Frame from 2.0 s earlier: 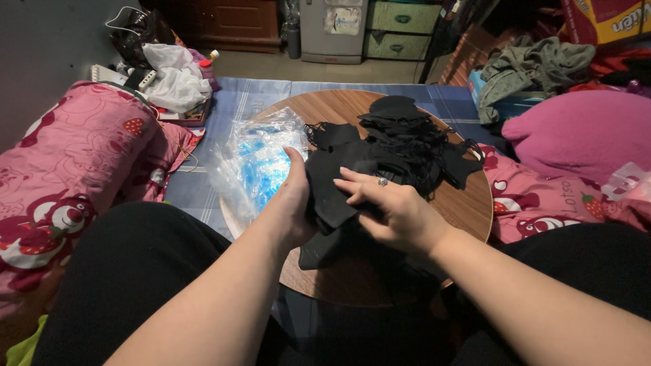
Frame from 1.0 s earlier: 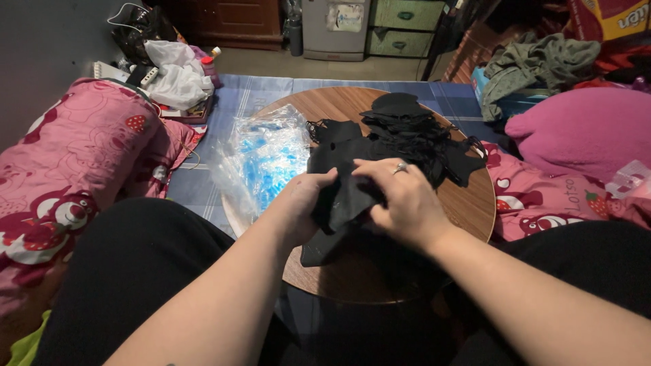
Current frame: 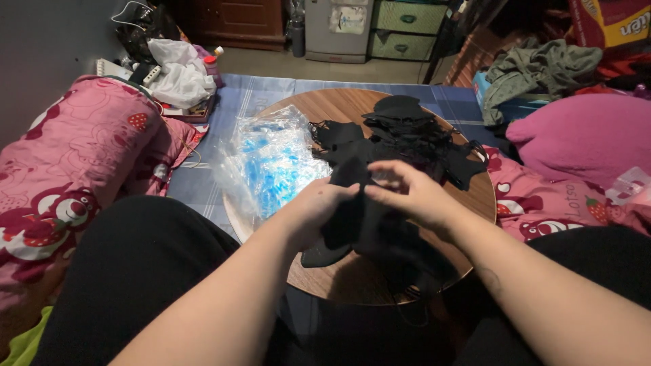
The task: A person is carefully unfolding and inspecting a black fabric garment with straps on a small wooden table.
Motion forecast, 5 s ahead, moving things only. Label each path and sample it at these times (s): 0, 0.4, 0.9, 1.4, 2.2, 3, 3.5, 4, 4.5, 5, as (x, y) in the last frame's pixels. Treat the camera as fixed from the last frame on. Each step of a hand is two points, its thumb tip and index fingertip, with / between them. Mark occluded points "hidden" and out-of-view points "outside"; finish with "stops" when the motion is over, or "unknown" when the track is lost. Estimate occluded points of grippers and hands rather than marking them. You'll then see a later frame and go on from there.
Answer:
stack of black face masks: (354, 208) (349, 199) (326, 188) (322, 190) (338, 200) (352, 214) (357, 220) (365, 213) stops
black face mask: (402, 254) (402, 254) (402, 254) (395, 249) (375, 192) (368, 206) (372, 197) (368, 208) stops
left hand: (376, 182)/(367, 187) (339, 166)/(335, 174) (316, 164)/(312, 171) (311, 167)/(306, 175) (327, 181)/(322, 189) (364, 186)/(363, 191) (373, 197)/(374, 200) (360, 156)/(384, 190) (312, 158)/(370, 189) (334, 149)/(379, 184)
right hand: (364, 201)/(369, 172) (379, 191)/(384, 178) (393, 243)/(403, 219) (393, 252)/(402, 218) (372, 196)/(381, 184) (371, 188)/(381, 173) (379, 166)/(385, 159) (368, 183)/(375, 169) (367, 187)/(373, 172) (365, 189)/(373, 174)

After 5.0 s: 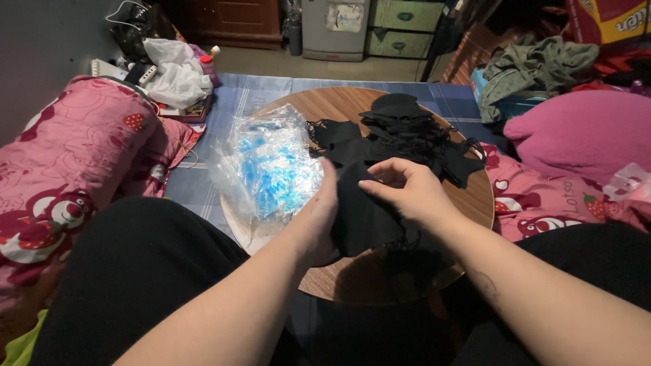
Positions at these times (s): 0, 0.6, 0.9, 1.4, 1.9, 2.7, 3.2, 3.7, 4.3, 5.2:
stack of black face masks: (364, 211) (333, 190) (317, 185) (326, 190) (330, 191) (349, 209) (368, 213) (368, 215) (371, 216) (315, 175)
black face mask: (415, 264) (415, 264) (409, 254) (395, 221) (418, 186) (366, 192) (377, 211) (372, 218) (379, 220) hidden
left hand: (330, 147)/(375, 182) (332, 167)/(324, 173) (314, 159)/(305, 170) (316, 169)/(308, 177) (325, 174)/(325, 175) (349, 195)/(352, 196) (344, 149)/(375, 185) (356, 150)/(375, 193) (387, 192)/(378, 200) (304, 148)/(303, 161)
right hand: (362, 187)/(369, 172) (392, 208)/(405, 196) (408, 250)/(420, 218) (395, 202)/(406, 204) (413, 168)/(409, 165) (376, 178)/(373, 147) (379, 195)/(369, 161) (375, 201)/(377, 162) (372, 196)/(374, 177) (388, 204)/(394, 198)

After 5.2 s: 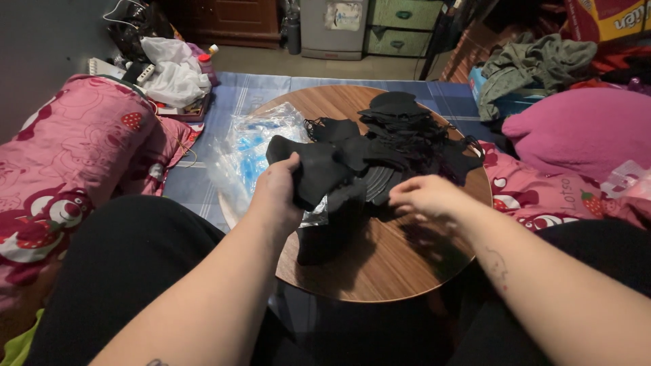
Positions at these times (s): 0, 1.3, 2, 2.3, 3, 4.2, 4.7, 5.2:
stack of black face masks: (313, 173) (325, 180) (324, 181) (326, 184) (356, 204) (370, 210) (362, 190) (366, 196)
black face mask: (380, 185) (385, 186) (397, 173) (421, 156) (374, 188) (372, 207) hidden hidden
left hand: (303, 146)/(301, 158) (323, 149)/(313, 168) (324, 153)/(311, 171) (327, 160)/(314, 174) (370, 191)/(364, 190) (388, 185)/(379, 192) (371, 163)/(363, 170) (384, 169)/(377, 184)
right hand: (386, 201)/(393, 195) (376, 197)/(381, 189) (407, 162)/(423, 158) (433, 134)/(460, 120) (380, 161)/(383, 140) (368, 180)/(374, 170) (378, 181)/(381, 177) (362, 195)/(364, 198)

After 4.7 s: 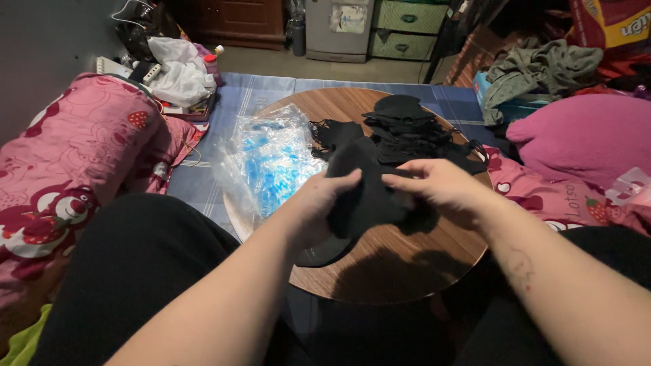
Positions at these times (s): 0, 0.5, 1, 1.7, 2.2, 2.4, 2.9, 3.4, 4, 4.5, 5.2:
stack of black face masks: (366, 193) (370, 200) (379, 188) (374, 188) (377, 183) (382, 181) (394, 156) (392, 150) (380, 171) (384, 182) (386, 225)
clear plastic bag with blue print: hidden (279, 170) (284, 172) (291, 175) (328, 194) (332, 192) (345, 197) (346, 185) (342, 142) (330, 154) (358, 163)
left hand: (376, 166)/(367, 173) (389, 173)/(382, 187) (307, 218)/(297, 208) (311, 209)/(311, 207) (370, 204)/(346, 219) (325, 193)/(317, 206) (326, 197)/(333, 213) (320, 164)/(351, 173) (308, 153)/(323, 153) (285, 128)/(304, 126) (351, 163)/(356, 170)
right hand: (382, 184)/(385, 181) (367, 198)/(368, 201) (382, 185)/(389, 184) (381, 172)/(396, 165) (381, 172)/(400, 168) (392, 165)/(411, 159) (403, 139)/(406, 137) (400, 134)/(404, 128) (389, 161)/(389, 148) (388, 173)/(396, 170) (382, 212)/(362, 166)

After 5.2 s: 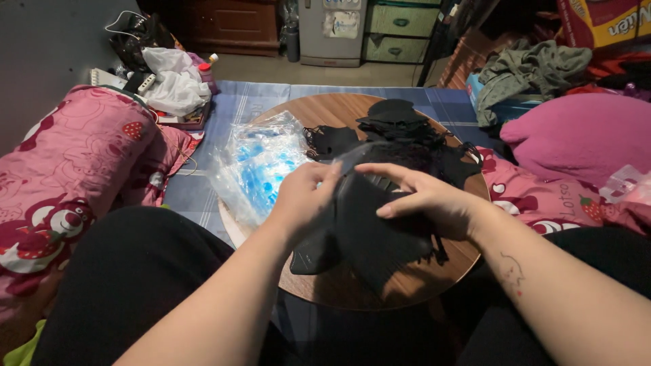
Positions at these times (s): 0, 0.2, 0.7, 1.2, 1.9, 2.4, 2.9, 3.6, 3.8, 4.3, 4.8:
stack of black face masks: (380, 229) (382, 233) (387, 234) (389, 199) (382, 203) (364, 172) (365, 168) (368, 199) (369, 202) (368, 193) (357, 165)
clear plastic bag with blue print: (351, 168) (350, 172) (344, 171) (348, 165) (353, 178) (361, 171) (373, 170) (382, 193) (384, 196) (374, 187) (368, 157)
left hand: (344, 168)/(350, 174) (348, 177)/(354, 176) (352, 182)/(360, 170) (355, 172)/(367, 158) (364, 178)/(372, 163) (407, 210)/(412, 195) (442, 239)/(445, 215) (353, 171)/(344, 179) (361, 178)/(351, 191) (351, 167)/(345, 184) (339, 156)/(332, 155)
right hand: (376, 215)/(356, 170) (377, 226)/(351, 172) (391, 218)/(362, 191) (387, 187)/(374, 181) (374, 171)/(368, 188) (380, 172)/(374, 186) (372, 172)/(373, 183) (353, 181)/(366, 186) (357, 192)/(365, 185) (403, 149)/(406, 171) (403, 137)/(396, 150)

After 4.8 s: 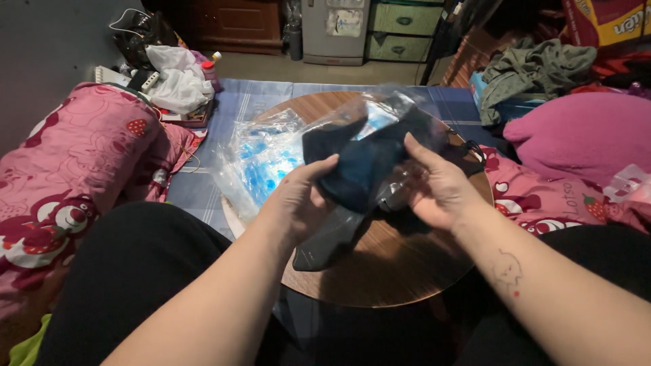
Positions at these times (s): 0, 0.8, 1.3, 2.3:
stack of black face masks: (361, 163) (368, 162) (358, 152) (350, 173)
clear plastic bag with blue print: (371, 155) (374, 152) (363, 139) (354, 167)
left hand: (343, 153)/(336, 153) (342, 152)/(335, 153) (333, 152)/(330, 150) (350, 160)/(344, 169)
right hand: (407, 135)/(400, 148) (424, 125)/(415, 132) (409, 125)/(397, 150) (374, 171)/(363, 183)

